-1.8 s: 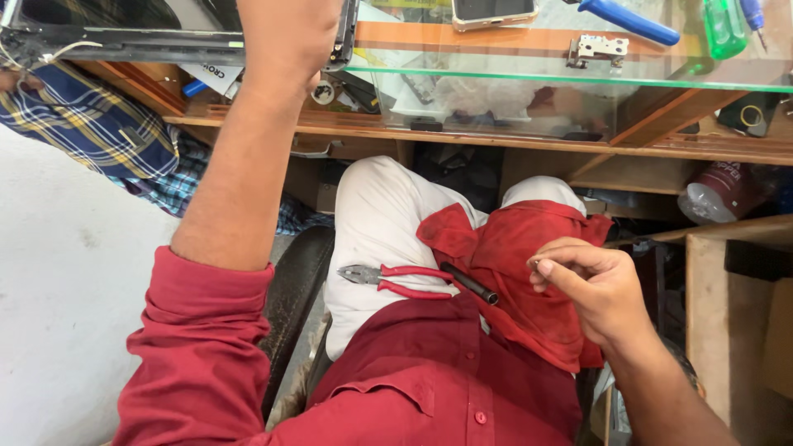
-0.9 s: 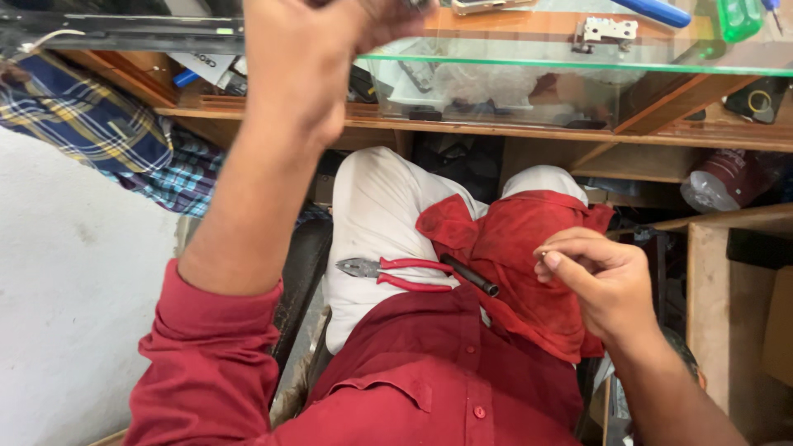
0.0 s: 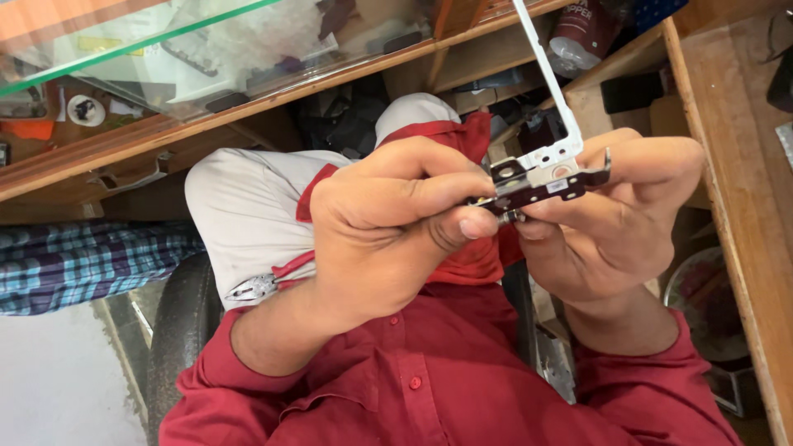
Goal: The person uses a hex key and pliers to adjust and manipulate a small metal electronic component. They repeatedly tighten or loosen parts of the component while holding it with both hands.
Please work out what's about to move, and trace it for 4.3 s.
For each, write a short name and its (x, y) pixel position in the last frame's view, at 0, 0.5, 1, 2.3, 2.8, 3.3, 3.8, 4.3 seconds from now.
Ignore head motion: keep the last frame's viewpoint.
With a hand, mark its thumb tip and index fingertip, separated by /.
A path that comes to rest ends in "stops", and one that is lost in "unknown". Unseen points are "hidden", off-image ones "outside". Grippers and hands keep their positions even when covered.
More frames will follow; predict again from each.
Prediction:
metal laptop hinge with long arm: (538, 177) (523, 176) (547, 124) (554, 149) (531, 176) (508, 179) (500, 172) (503, 173)
left hand: (491, 223)/(489, 191) (481, 226)/(478, 189) (524, 165)/(513, 127) (522, 178)/(520, 140) (497, 207)/(494, 170) (473, 208)/(467, 172) (465, 208)/(454, 171) (469, 213)/(455, 179)
right hand: (515, 217)/(536, 203) (502, 212)/(518, 190) (528, 163)/(541, 141) (523, 186)/(534, 148) (493, 211)/(512, 179) (476, 219)/(499, 176) (478, 211)/(492, 170) (484, 213)/(495, 160)

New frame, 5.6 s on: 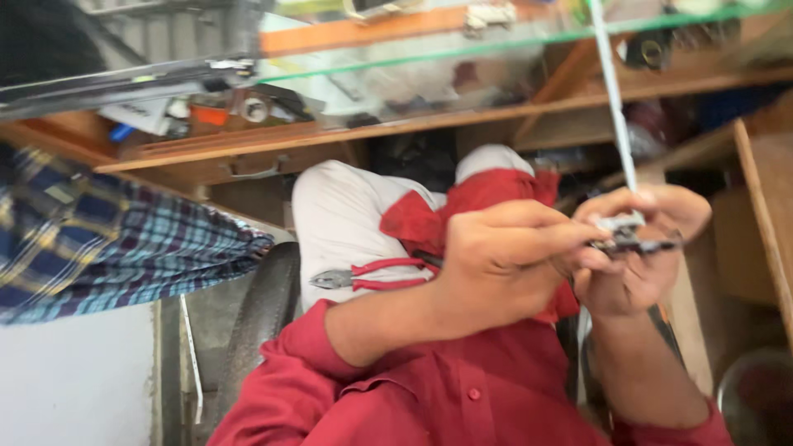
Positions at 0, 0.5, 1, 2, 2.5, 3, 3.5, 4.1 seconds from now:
metal laptop hinge with long arm: (626, 232) (620, 187) (549, 162) (474, 223) (492, 218) (484, 230) (476, 228) (463, 237)
left hand: (571, 261)/(597, 238) (566, 220)/(572, 208) (499, 218)/(506, 204) (448, 241)/(456, 232) (452, 248)/(455, 240) (446, 257)/(453, 246) (453, 243)/(448, 226) (440, 235)/(447, 236)
right hand: (590, 248)/(644, 205) (611, 186)/(630, 156) (602, 145)/(584, 112) (508, 203)/(493, 204) (540, 212)/(537, 214) (539, 218)/(521, 223) (499, 221)/(486, 215) (464, 230)/(454, 220)

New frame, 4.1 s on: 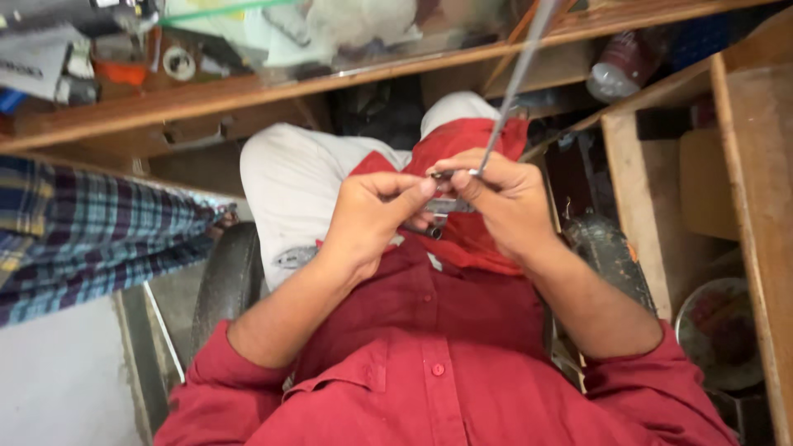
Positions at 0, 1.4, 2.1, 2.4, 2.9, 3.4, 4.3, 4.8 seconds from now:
metal laptop hinge with long arm: (454, 186) (408, 144) (421, 175) (428, 186) (438, 189) (440, 186) (442, 178) (440, 177)
red-handled pliers: (302, 256) hidden (471, 215) (473, 224) (475, 223) (472, 220) (470, 213) (464, 214)
left hand: (427, 186)/(435, 186) (384, 143)/(391, 145) (398, 168)/(397, 182) (408, 181)/(409, 188) (417, 186)/(421, 190) (421, 183)/(422, 187) (421, 174)/(422, 179) (417, 173)/(416, 182)
right hand: (455, 178)/(442, 168) (352, 255)/(362, 249) (501, 244)/(481, 197) (495, 256)/(473, 205) (506, 256)/(479, 205) (514, 243)/(487, 204) (515, 234)/(489, 196) (512, 232)/(486, 192)

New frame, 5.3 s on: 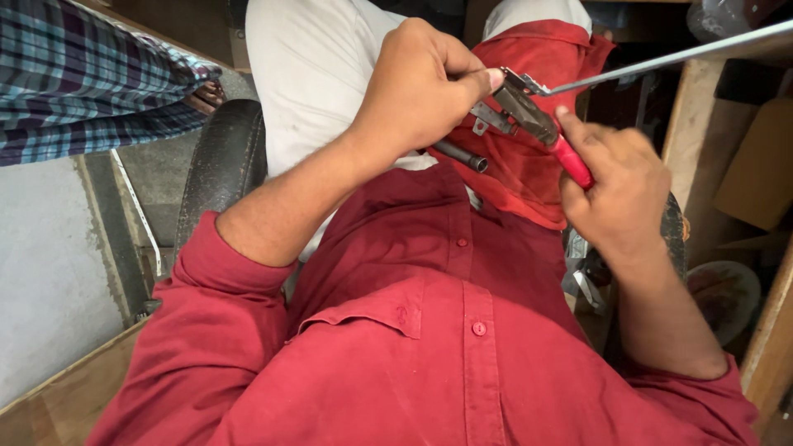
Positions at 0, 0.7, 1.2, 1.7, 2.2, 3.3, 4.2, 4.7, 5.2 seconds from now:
metal laptop hinge with long arm: (522, 84) (529, 95) (530, 88) (536, 96) (535, 88) (542, 96) (539, 88) (543, 98) (544, 88)
red-handled pliers: (555, 140) (555, 152) (558, 151) (560, 155) (560, 151) (571, 153) (568, 150) (566, 156) (572, 152)
left hand: (496, 73)/(486, 80) (505, 82)/(494, 90) (505, 76)/(494, 84) (511, 82)/(503, 85) (511, 76)/(506, 84) (519, 81)/(507, 92) (516, 77)/(502, 91) (518, 84)/(513, 94) (520, 78)/(506, 96)
right hand: (571, 171)/(562, 118) (550, 186)/(544, 152) (563, 168)/(565, 112) (548, 190)/(538, 158) (560, 180)/(562, 124) (565, 190)/(552, 154) (583, 174)/(576, 127) (565, 189)/(553, 165) (580, 170)/(575, 121)

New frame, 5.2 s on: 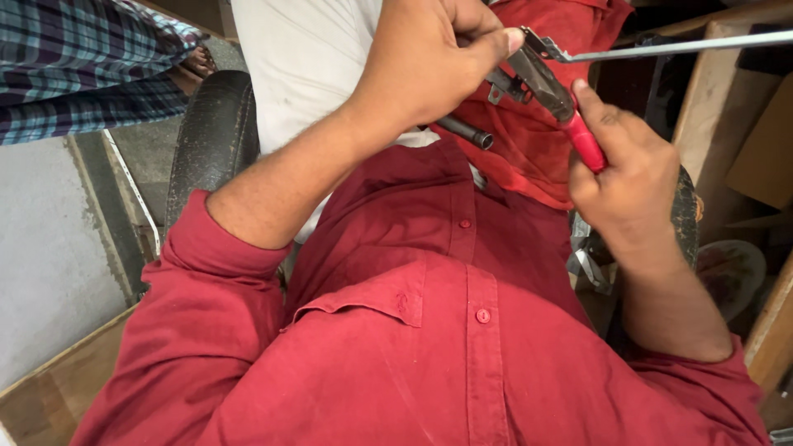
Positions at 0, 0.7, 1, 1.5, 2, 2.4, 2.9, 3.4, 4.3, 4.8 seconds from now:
metal laptop hinge with long arm: (544, 47) (537, 14) outside (559, 95) (575, 96) (581, 90) (574, 70) (582, 68) (574, 46) (537, 41)
red-handled pliers: (571, 119) (498, 128) (364, 168) hidden hidden hidden hidden (434, 175) stops
right hand: (580, 142)/(577, 87) (509, 163)/(504, 103) (390, 194)/(362, 161) (562, 123)/(581, 80) (573, 109)/(585, 93) (591, 99)/(582, 84) (570, 88)/(584, 70) (588, 82)/(583, 64) (582, 69)/(580, 44) (554, 67)/(558, 40)

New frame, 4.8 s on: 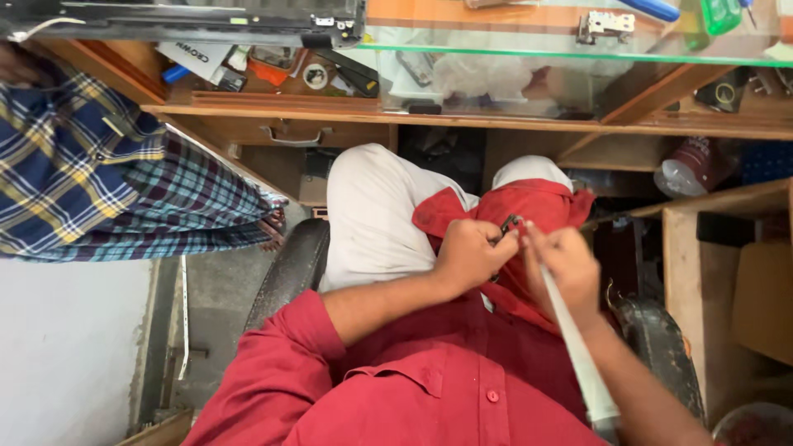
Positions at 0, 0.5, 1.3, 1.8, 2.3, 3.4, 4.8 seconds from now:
metal laptop hinge with long arm: (517, 227) (527, 240) (494, 163) (495, 192) (501, 208) (504, 215) (501, 218)
red-handled pliers: (438, 293) (438, 293) (387, 295) (515, 266) (531, 270) (524, 268) (516, 268)
left hand: (518, 234)/(502, 255) (515, 237)/(523, 214) (471, 152)/(478, 146) (474, 177)/(481, 178) (482, 192)/(486, 198) (488, 198)/(493, 206) (486, 198)/(486, 205)
right hand: (530, 243)/(530, 227) (543, 240)/(542, 223) (412, 299)/(393, 273) (549, 321)/(521, 297) (555, 329)/(536, 300) (552, 329)/(534, 299) (552, 330)/(518, 295)

